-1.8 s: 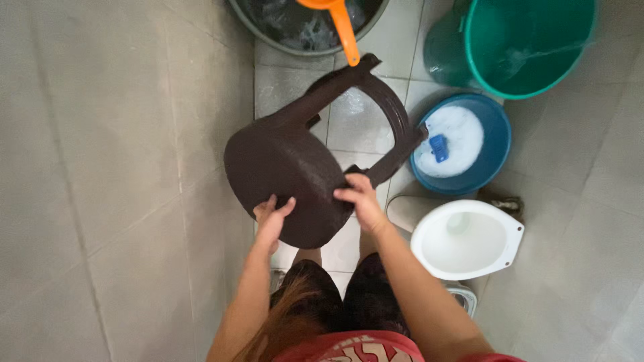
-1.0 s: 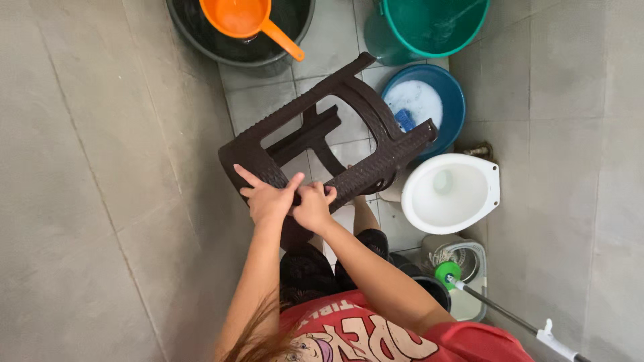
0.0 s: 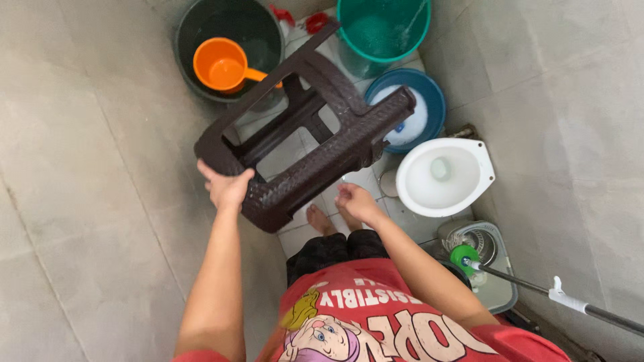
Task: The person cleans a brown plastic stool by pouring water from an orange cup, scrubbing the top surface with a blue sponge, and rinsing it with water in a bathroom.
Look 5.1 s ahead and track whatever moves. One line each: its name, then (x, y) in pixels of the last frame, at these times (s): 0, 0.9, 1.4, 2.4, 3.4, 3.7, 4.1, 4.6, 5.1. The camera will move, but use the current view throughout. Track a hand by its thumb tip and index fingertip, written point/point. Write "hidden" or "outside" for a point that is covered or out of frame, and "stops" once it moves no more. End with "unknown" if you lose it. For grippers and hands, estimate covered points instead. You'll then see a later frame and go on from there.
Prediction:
brown plastic stool: (300, 136) (306, 160) (296, 160) (284, 136) (301, 134) (300, 144) (286, 157) (285, 171) (291, 183)
left hand: (253, 173)/(194, 159) (279, 174)/(229, 132) (280, 173)/(227, 126) (251, 187)/(203, 180) (270, 192)/(212, 180) (271, 215)/(217, 203) (263, 227)/(222, 217) (291, 205)/(283, 199) (286, 212)/(286, 211)
right hand: (338, 199)/(341, 188) (287, 199)/(286, 179) (274, 182)/(270, 183) (371, 139)/(353, 133) (384, 150)/(366, 143) (386, 152)/(370, 146) (375, 155)/(359, 150) (378, 157)/(359, 152) (382, 159)/(365, 155)

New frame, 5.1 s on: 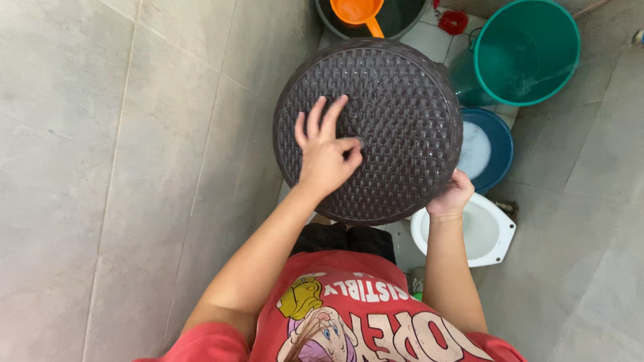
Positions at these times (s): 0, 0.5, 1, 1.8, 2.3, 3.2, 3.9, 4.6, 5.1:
brown plastic stool: (367, 133) (360, 131) (392, 127) (430, 195) (452, 281) (443, 361) outside outside outside
left hand: (356, 152)/(356, 151) (251, 114)/(274, 121) (306, 73)/(330, 85) (427, 176)/(419, 186) (457, 246)/(444, 248) (467, 338)/(444, 319) outside outside outside
right hand: (454, 170)/(441, 157) (453, 169)/(438, 156) (459, 191)/(449, 174) (424, 277)/(424, 270) (426, 331)/(427, 322) (403, 356)/(392, 346) outside outside outside

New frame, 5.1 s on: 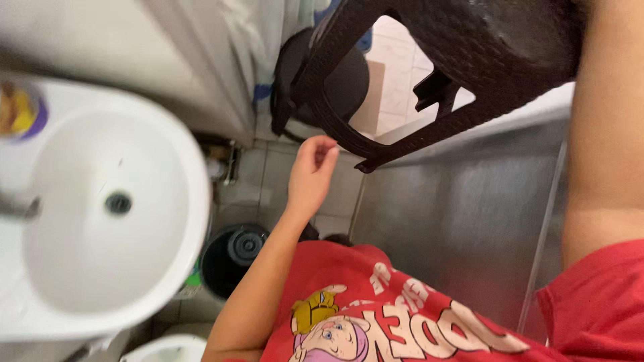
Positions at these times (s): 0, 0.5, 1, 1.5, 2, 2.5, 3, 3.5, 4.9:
brown plastic stool: (448, 60) outside outside outside outside outside outside outside hidden
brown plastic stool: (322, 82) (322, 82) (322, 82) (322, 82) (322, 82) (322, 82) (325, 84) (319, 102) (313, 235)
left hand: (337, 151)/(334, 143) (356, 44)/(352, 38) (348, 34)/(334, 19) (341, 57)/(303, 42) (337, 61)/(303, 50) (321, 63)/(305, 50) (307, 127)/(294, 118) (297, 140)/(286, 146) (306, 305)/(299, 313)
right hand: (504, 36)/(521, 32) outside outside outside outside (343, 51)/(339, 49) (320, 97)/(326, 85) (313, 109)/(320, 107) (332, 242)/(326, 230)

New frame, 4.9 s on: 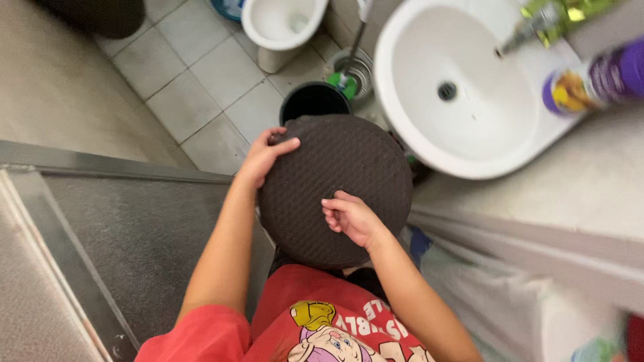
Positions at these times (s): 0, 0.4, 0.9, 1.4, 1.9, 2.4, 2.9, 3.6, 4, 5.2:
brown plastic stool: (335, 191) (252, 108) (155, 7) outside outside outside outside (129, 7) stops
left hand: (295, 141)/(286, 130) (186, 34)/(185, 33) outside outside outside outside outside outside/(79, 4) outside/(79, 4) outside
right hand: (325, 201)/(337, 205) (235, 109)/(245, 109) (164, 32)/(179, 34) outside/(166, 12) outside outside outside/(137, 2) outside outside outside

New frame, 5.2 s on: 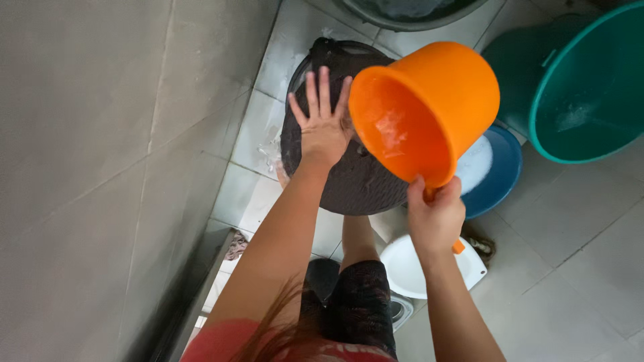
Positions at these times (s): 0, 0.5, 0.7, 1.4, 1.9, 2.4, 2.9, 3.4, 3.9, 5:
orange plastic dipper cup: (425, 113) (460, 147) (474, 131) (583, 129) (532, 105) (598, 113) (569, 12) outside (635, 89) (605, 98)
left hand: (355, 124)/(340, 75) (381, 190)/(393, 164) (409, 166)/(420, 134) (458, 114)/(451, 90) (455, 113)/(452, 89) (456, 112)/(451, 89) (454, 108)/(449, 83) (453, 107)/(453, 76) stops
right hand: (418, 177)/(432, 179) (437, 212)/(458, 212) (452, 195)/(472, 195) (572, 146)/(585, 151) (534, 121)/(538, 119) (597, 137)/(586, 136) (584, 59)/(587, 60) (493, 33)/(510, 25) (588, 112)/(607, 114) (618, 131)/(605, 131)

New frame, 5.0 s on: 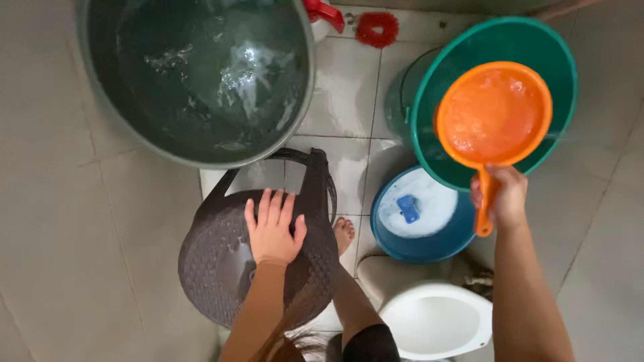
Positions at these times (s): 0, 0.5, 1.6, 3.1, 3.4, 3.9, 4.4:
orange plastic dipper cup: (494, 116) (378, 93) (531, 83) (389, 82) (313, 62) (249, 79) (518, 91)
right hand: (492, 167)/(483, 169) (379, 170)/(384, 165) (472, 141)/(490, 138) (397, 169)/(400, 160) (320, 153)/(333, 139) (284, 161)/(285, 148) (466, 151)/(484, 146)

